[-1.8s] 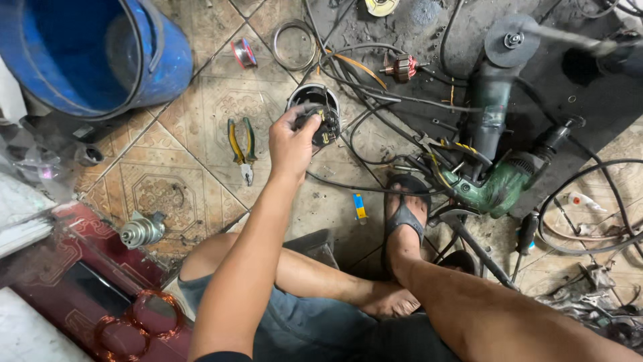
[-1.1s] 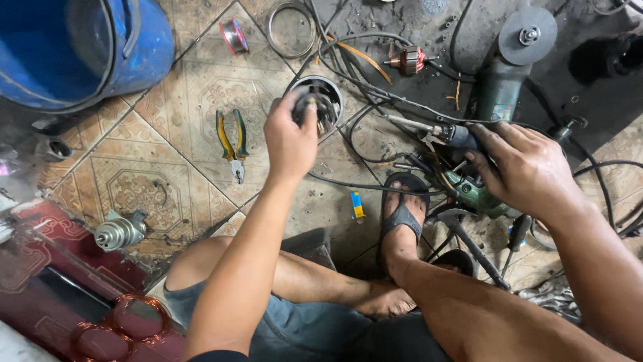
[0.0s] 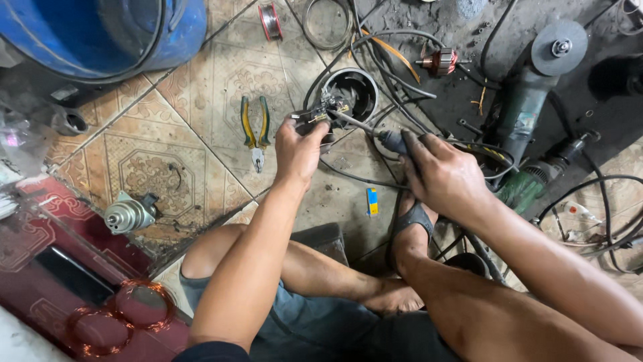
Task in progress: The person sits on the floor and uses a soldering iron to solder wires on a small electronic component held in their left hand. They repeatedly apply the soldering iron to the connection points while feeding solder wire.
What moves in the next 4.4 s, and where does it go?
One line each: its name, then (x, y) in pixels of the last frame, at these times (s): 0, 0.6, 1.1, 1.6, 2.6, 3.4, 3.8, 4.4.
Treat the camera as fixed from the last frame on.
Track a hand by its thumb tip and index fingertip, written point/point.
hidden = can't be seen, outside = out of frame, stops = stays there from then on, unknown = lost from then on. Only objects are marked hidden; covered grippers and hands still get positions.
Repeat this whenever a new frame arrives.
black round brush holder plate: (320, 119) (328, 117) (334, 112) stops
thin solder wire strand: (284, 70) (284, 70) (284, 70) (285, 101) (279, 88) (285, 87) stops
left hand: (320, 122)/(308, 122) (330, 126)/(330, 132) (285, 128)/(278, 125) (297, 171)/(305, 163) (310, 115)/(316, 106) (313, 115)/(318, 111) (315, 116)/(319, 113) (319, 110)/(319, 110)

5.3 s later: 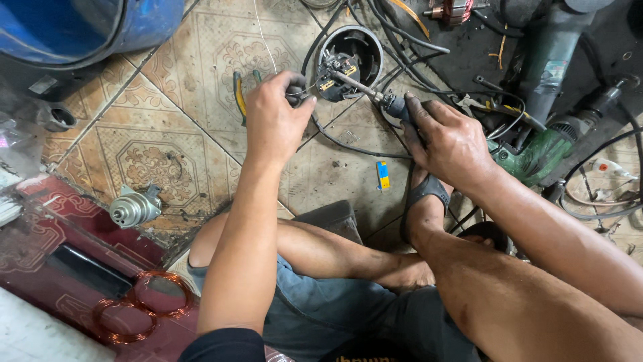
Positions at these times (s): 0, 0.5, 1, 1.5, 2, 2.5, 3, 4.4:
soldering iron: (388, 102) (390, 101) (388, 100) (396, 101) (408, 85) (376, 75) (335, 72) (341, 71)
thin solder wire strand: (267, 48) (266, 46) (266, 45) (242, 40) (281, 73) (285, 59) (284, 57) (268, 32)
left hand: (315, 102)/(309, 86) (308, 94)/(308, 89) (309, 93)/(309, 89) (292, 93)/(289, 87) (321, 106)/(317, 99) (324, 93)/(322, 77) (325, 89)/(326, 81) (323, 85)/(322, 79)
right hand: (407, 126)/(411, 104) (407, 123)/(411, 103) (408, 125)/(412, 103) (413, 126)/(417, 102) (419, 115)/(426, 92) (370, 109)/(386, 100) (339, 106)/(354, 86) (342, 99)/(358, 91)

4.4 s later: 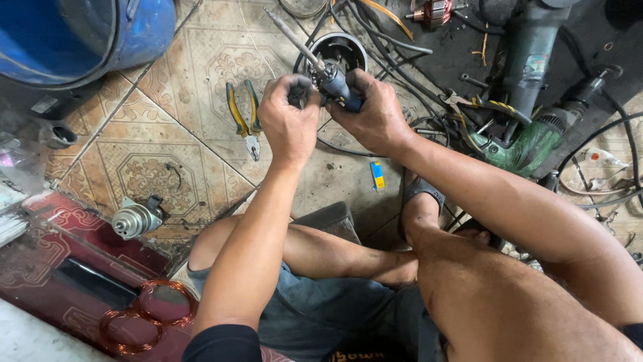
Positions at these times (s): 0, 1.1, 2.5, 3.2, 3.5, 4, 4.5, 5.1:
soldering iron: (328, 76) (329, 77) (378, 104) stops
black round brush holder plate: (316, 93) (318, 91) (323, 81) stops
left hand: (311, 91)/(310, 85) (312, 89)/(311, 87) (308, 81)/(295, 78) (311, 85)/(296, 80) (288, 91)/(293, 83) (299, 84)/(302, 78) (305, 86)/(304, 77) (306, 86)/(305, 74)
right hand: (331, 104)/(346, 95) (335, 108)/(346, 96) (400, 128)/(402, 106) (394, 126)/(396, 102) (394, 127)/(396, 101) (396, 125)/(400, 115) (395, 126)/(402, 117) (396, 125)/(404, 122)

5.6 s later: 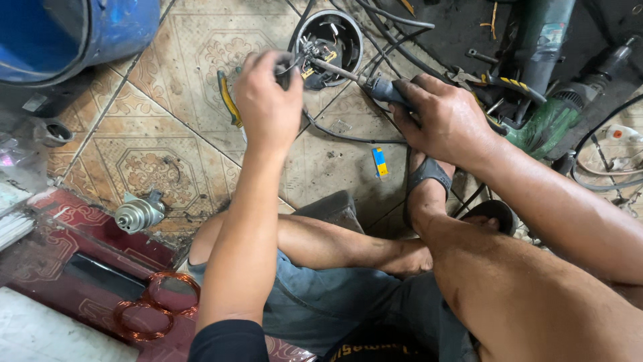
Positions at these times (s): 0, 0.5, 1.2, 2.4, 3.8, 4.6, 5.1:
soldering iron: (374, 85) (373, 84) (372, 85) (373, 84) (385, 83) (409, 83) (413, 81)
left hand: (295, 66)/(291, 56) (254, 62)/(255, 55) (215, 54)/(219, 56) (297, 67)/(297, 70) (301, 65)/(292, 61) (299, 65)/(294, 66) (298, 67)/(292, 69)
right hand: (396, 108)/(404, 99) (394, 107)/(397, 84) (393, 107)/(398, 84) (393, 106)/(400, 87) (404, 108)/(409, 81) (429, 113)/(438, 78) (434, 109)/(442, 76)

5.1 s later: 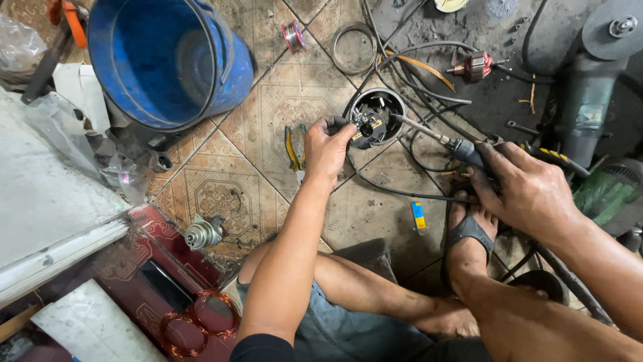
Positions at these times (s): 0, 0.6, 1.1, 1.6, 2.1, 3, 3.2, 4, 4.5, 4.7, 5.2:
soldering iron: (454, 146) (457, 145) (449, 151) (437, 156) (438, 156) (422, 153) (420, 152) stops
right hand: (473, 172)/(481, 144) (478, 172)/(484, 142) (465, 179)/(473, 148) (458, 182)/(461, 153) (457, 180)/(459, 151) (438, 180)/(442, 159) (437, 182)/(441, 160) (438, 179)/(443, 159) (437, 177)/(442, 157) (438, 175)/(444, 161) (441, 170)/(448, 152)

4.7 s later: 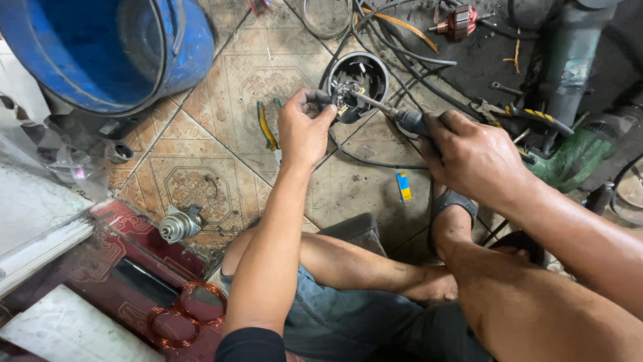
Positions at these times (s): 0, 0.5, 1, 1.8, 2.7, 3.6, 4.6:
right hand: (424, 146)/(429, 130) (426, 140)/(432, 120) (426, 142)/(430, 114) (429, 140)/(435, 119) (427, 147)/(435, 134) stops

